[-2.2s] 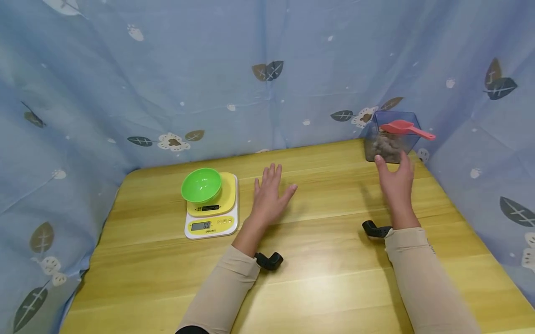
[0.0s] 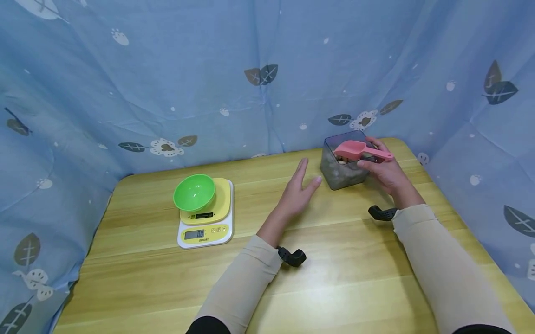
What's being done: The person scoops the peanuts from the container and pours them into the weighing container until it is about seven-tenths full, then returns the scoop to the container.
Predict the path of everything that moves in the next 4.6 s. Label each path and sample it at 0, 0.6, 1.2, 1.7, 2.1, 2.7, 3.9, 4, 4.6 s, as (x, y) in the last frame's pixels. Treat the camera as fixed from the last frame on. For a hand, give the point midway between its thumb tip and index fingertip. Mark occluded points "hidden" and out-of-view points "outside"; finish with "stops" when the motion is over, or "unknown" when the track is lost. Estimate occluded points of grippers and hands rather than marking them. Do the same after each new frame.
clear gray container of peanuts: (345, 161) (313, 180) (290, 194) stops
pink plastic scoop: (359, 150) (324, 169) (299, 185) (294, 188) (295, 186) (292, 184) (292, 180) (290, 180) (289, 183)
left hand: (311, 165) (294, 167) (266, 179) (263, 180) (266, 183) stops
right hand: (361, 149) (327, 169) (300, 185) (299, 184) (297, 188) (300, 192) (304, 180) (303, 180) (294, 179)

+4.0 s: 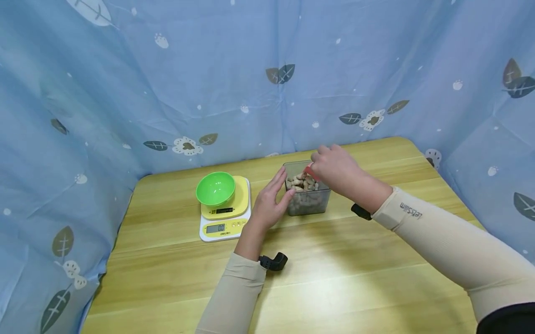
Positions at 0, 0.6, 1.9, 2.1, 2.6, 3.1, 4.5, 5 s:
pink plastic scoop: (309, 172) (308, 174) (305, 179) (305, 178) (304, 176) (306, 174) (303, 166) (274, 164)
left hand: (288, 180) (288, 179) (289, 179) (289, 179) (289, 179) (288, 178) (262, 177) (218, 184)
right hand: (322, 171) (313, 171) (310, 180) (310, 178) (312, 175) (313, 172) (309, 165) (281, 163)

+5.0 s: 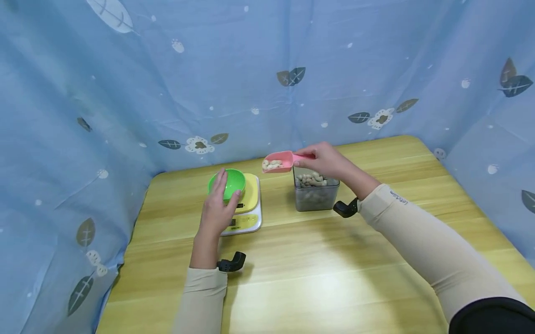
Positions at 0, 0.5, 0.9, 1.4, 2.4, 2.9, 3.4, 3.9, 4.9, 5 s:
pink plastic scoop: (283, 161) (252, 170) (242, 176) (245, 179) (245, 178) (253, 171) (288, 158) (318, 155) (319, 171) (318, 172)
left hand: (230, 180) (211, 182) (214, 185) (220, 186) unknown
right hand: (290, 160) (257, 171) (245, 176) (247, 180) (251, 176) (256, 171) (293, 158) (325, 155) (329, 172) (326, 171)

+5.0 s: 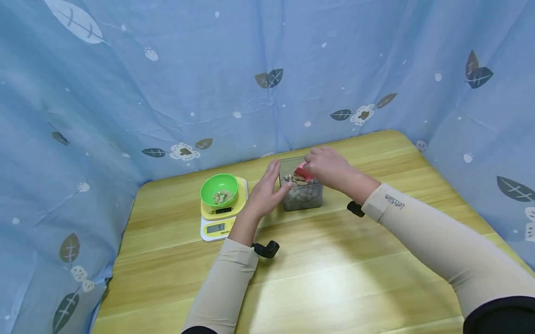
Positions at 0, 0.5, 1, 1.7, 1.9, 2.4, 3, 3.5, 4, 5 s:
pink plastic scoop: (302, 172) (304, 174) (303, 176) (301, 176) (301, 175) (299, 172) (301, 169) (306, 167) (308, 166) (308, 162)
right hand: (309, 170) (311, 171) (310, 176) (306, 179) (306, 179) (303, 174) (308, 168) (313, 167) (316, 166) (315, 161)

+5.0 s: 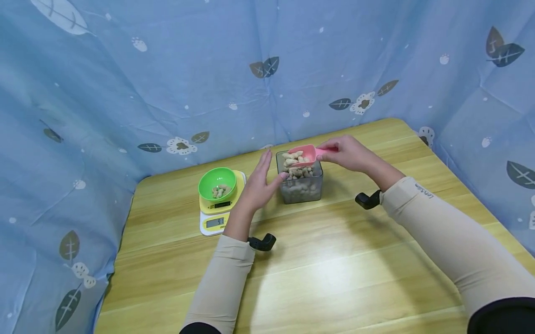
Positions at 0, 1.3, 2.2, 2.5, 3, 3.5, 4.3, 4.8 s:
pink plastic scoop: (306, 155) (228, 171) (226, 179) (228, 176) (242, 165) (282, 149) (308, 167) (304, 169)
left hand: (275, 159) (201, 184) (204, 187) (203, 187) (203, 187) (222, 171) (278, 165) (280, 166)
right hand: (314, 154) (233, 170) (232, 179) (237, 173) (246, 165) (287, 150) (318, 163) (312, 166)

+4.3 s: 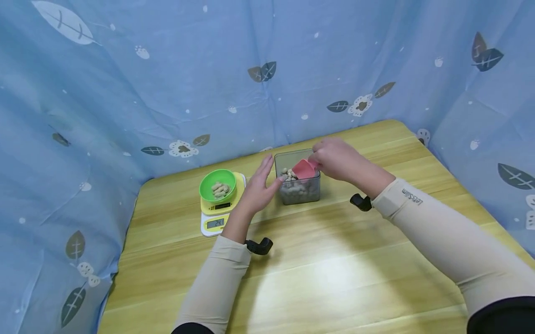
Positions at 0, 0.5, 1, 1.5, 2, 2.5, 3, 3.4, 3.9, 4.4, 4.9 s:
pink plastic scoop: (305, 169) (301, 171) (300, 173) (297, 173) (296, 172) (296, 169) (296, 166) (300, 160) (294, 152) (251, 157) (227, 169)
left hand: (276, 166) (279, 168) (280, 167) (280, 167) (280, 167) (280, 167) (280, 167) (279, 167) (261, 163) (218, 173) (201, 183)
right hand: (315, 165) (309, 168) (309, 175) (305, 175) (302, 174) (300, 169) (302, 163) (308, 159) (300, 153) (258, 158) (231, 170)

